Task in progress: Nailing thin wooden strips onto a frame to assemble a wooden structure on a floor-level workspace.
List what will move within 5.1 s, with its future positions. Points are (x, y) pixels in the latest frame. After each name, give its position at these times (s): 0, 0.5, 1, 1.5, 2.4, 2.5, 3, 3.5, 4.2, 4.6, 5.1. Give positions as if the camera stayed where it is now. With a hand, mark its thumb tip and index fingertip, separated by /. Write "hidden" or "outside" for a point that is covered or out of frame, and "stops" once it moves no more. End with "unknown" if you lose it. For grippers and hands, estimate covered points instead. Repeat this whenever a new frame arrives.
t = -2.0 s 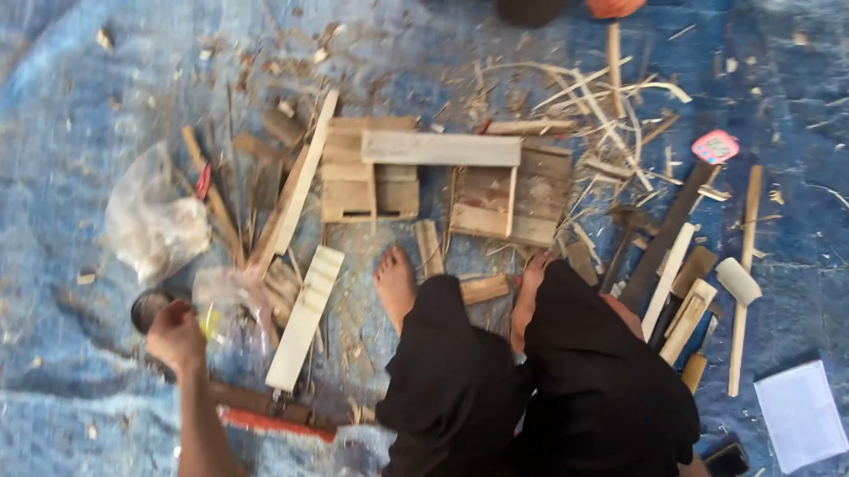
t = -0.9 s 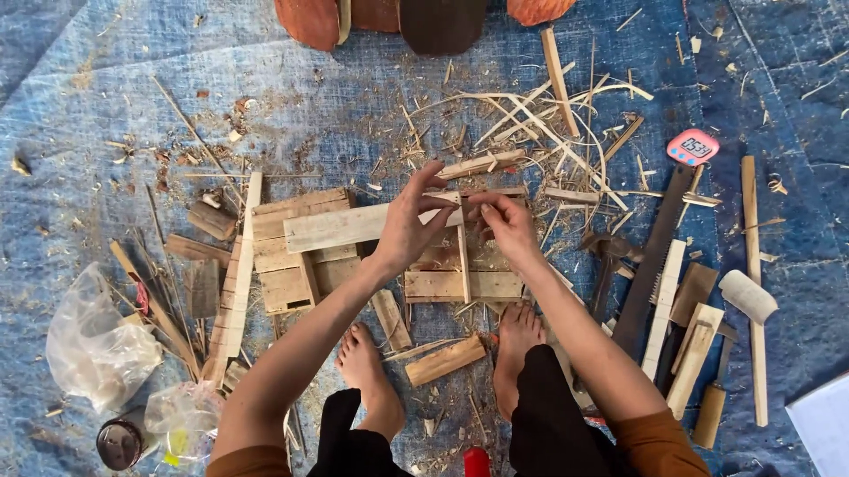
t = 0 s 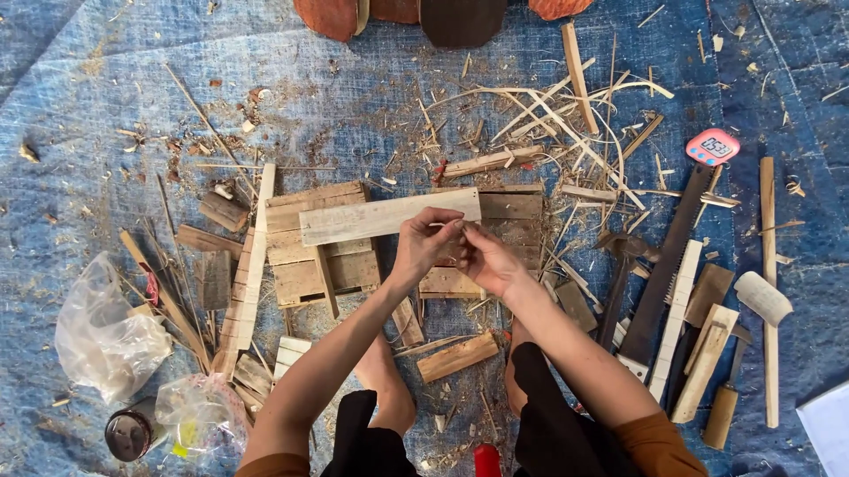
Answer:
claw hammer: (618, 285) (618, 285) (618, 285) (618, 285) (618, 285) (618, 285) (618, 285) (629, 287) (500, 233) stops
short pale wooden slat: (482, 290) (477, 264) stops
left hand: (464, 222)/(462, 213) (466, 199)/(467, 193) (468, 194)/(467, 192) (470, 200)/(473, 195) (472, 201)/(476, 195) (473, 202)/(476, 196) (484, 202)/(486, 196) (481, 200)/(480, 193) (477, 205)/(476, 199) stops
right hand: (466, 223)/(464, 223) (467, 224)/(480, 203) (468, 227)/(475, 207) (462, 234)/(476, 203) (466, 236)/(476, 207) (466, 234)/(475, 206) (601, 293)/(628, 278) (617, 296)/(632, 286) (489, 240)/(504, 206) (486, 233)/(502, 199) (483, 236)/(501, 202)

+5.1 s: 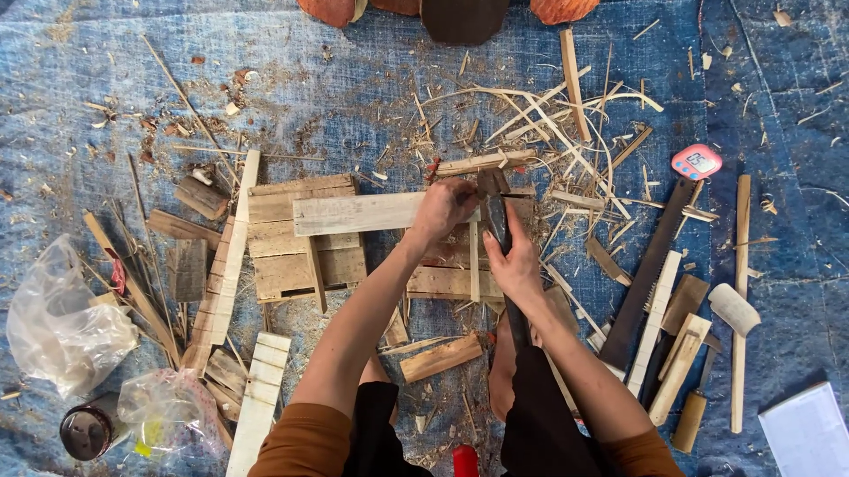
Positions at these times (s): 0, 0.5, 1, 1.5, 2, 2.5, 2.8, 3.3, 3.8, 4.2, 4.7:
left hand: (478, 204)/(479, 198) (480, 206)/(480, 199) (479, 204)/(479, 197) (478, 204)/(479, 196) (477, 203)/(478, 199) (478, 235)/(474, 196) (477, 228)/(477, 197) (478, 228)/(481, 196) (478, 227)/(479, 197) (481, 228)/(481, 196) (479, 228)/(475, 180)

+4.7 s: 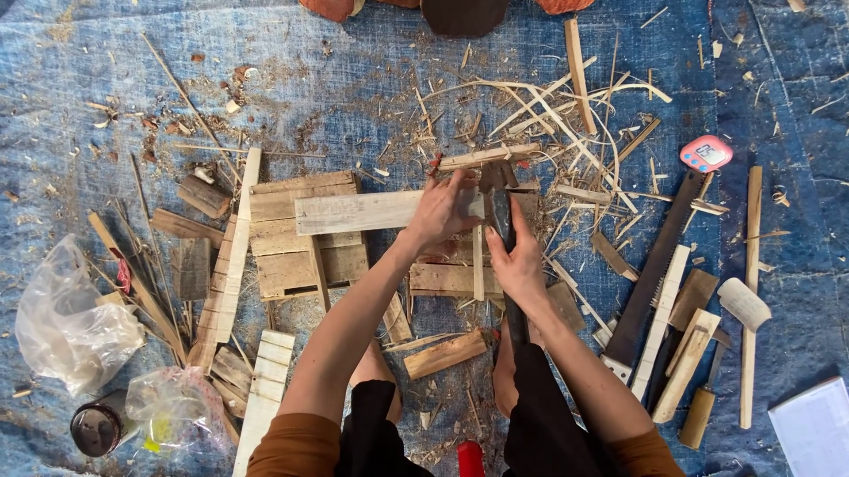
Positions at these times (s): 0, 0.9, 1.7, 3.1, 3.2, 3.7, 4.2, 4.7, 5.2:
left hand: (479, 224)/(474, 176) (479, 226)/(477, 183) (480, 225)/(476, 194) (477, 201)/(481, 192) stops
right hand: (490, 231)/(510, 199) (493, 242)/(515, 208) (494, 245)/(514, 216) (496, 239)/(518, 206) (495, 239)/(517, 207) (488, 235)/(510, 203) (489, 237)/(511, 201) (491, 236)/(512, 202) (498, 238)/(521, 202)

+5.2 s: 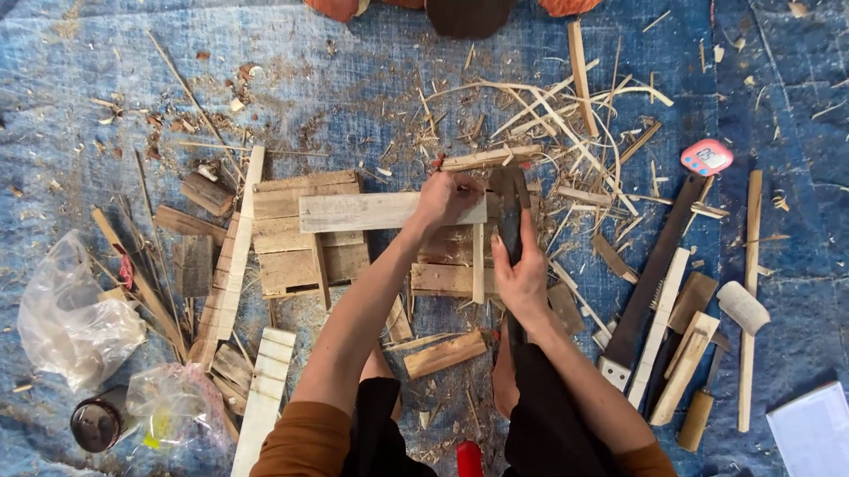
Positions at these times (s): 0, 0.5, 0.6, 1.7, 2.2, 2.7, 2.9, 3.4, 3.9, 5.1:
right hand: (498, 238)/(521, 202) (505, 245)/(527, 215) (503, 248)/(525, 218) (494, 240)/(513, 208) (486, 243)/(505, 211) (482, 238)/(502, 205) (483, 237)/(502, 204) (491, 240)/(512, 206) (482, 238)/(502, 204) (484, 233)/(505, 196)

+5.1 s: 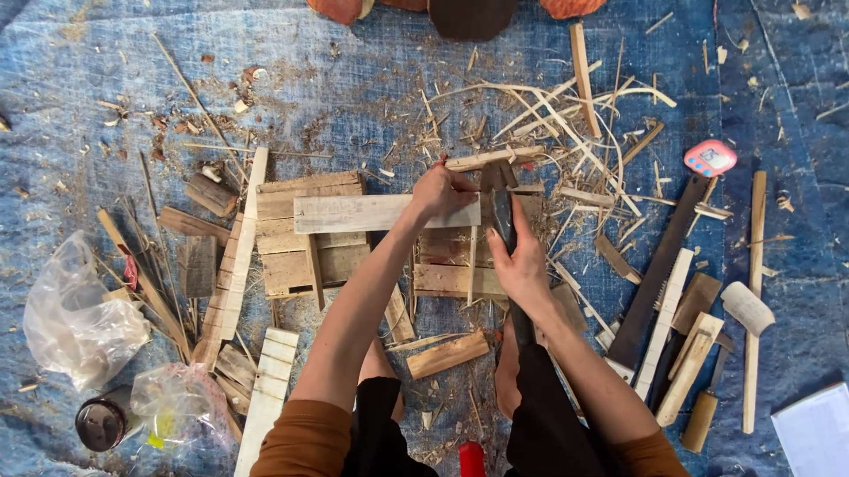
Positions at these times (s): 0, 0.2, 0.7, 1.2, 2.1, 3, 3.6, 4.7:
claw hammer: (504, 224) (495, 231) (503, 225) (532, 233) (588, 283) stops
left hand: (473, 202)/(475, 192) (474, 202)/(476, 192) (474, 203)/(475, 192) (474, 202)/(475, 192) (470, 199)/(485, 193) (469, 198)/(480, 191) (466, 197)/(478, 194) (477, 229)/(477, 196)
right hand: (484, 234)/(505, 198) (486, 235)/(505, 198) (488, 238)/(508, 200) (516, 244)/(538, 206) (472, 271)/(483, 229) (480, 268)/(485, 226) stops

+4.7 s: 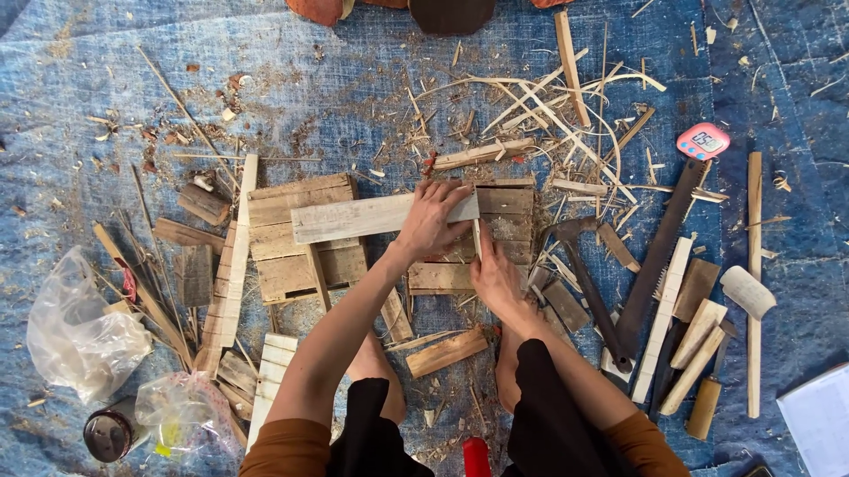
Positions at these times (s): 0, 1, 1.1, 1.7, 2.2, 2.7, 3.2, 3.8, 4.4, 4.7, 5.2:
claw hammer: (585, 277) (585, 277) (585, 277) (585, 277) (585, 277) (588, 262) (510, 227) (497, 217) (515, 213) (567, 238) (607, 288)
short pale wooden slat: (478, 248) (478, 247) (477, 247) (475, 247) (468, 267) stops
left hand: (472, 225)/(470, 191) (478, 227)/(476, 203) (478, 228)/(475, 203) (479, 225)/(475, 199) (482, 226)/(476, 203) (479, 223)/(472, 201) (480, 224)/(473, 204) (478, 225)/(469, 206) (469, 234)/(462, 210) (461, 237)/(458, 196) (457, 228)/(453, 187)
right hand: (478, 262)/(483, 221) (477, 261)/(482, 223) (476, 261)/(482, 222) (475, 263)/(480, 226) (567, 254)/(590, 233) (580, 257)/(590, 250) (502, 206)/(510, 189) (486, 199)/(491, 184) (503, 202)/(513, 186) (553, 232)/(569, 207) (484, 251)/(508, 235)

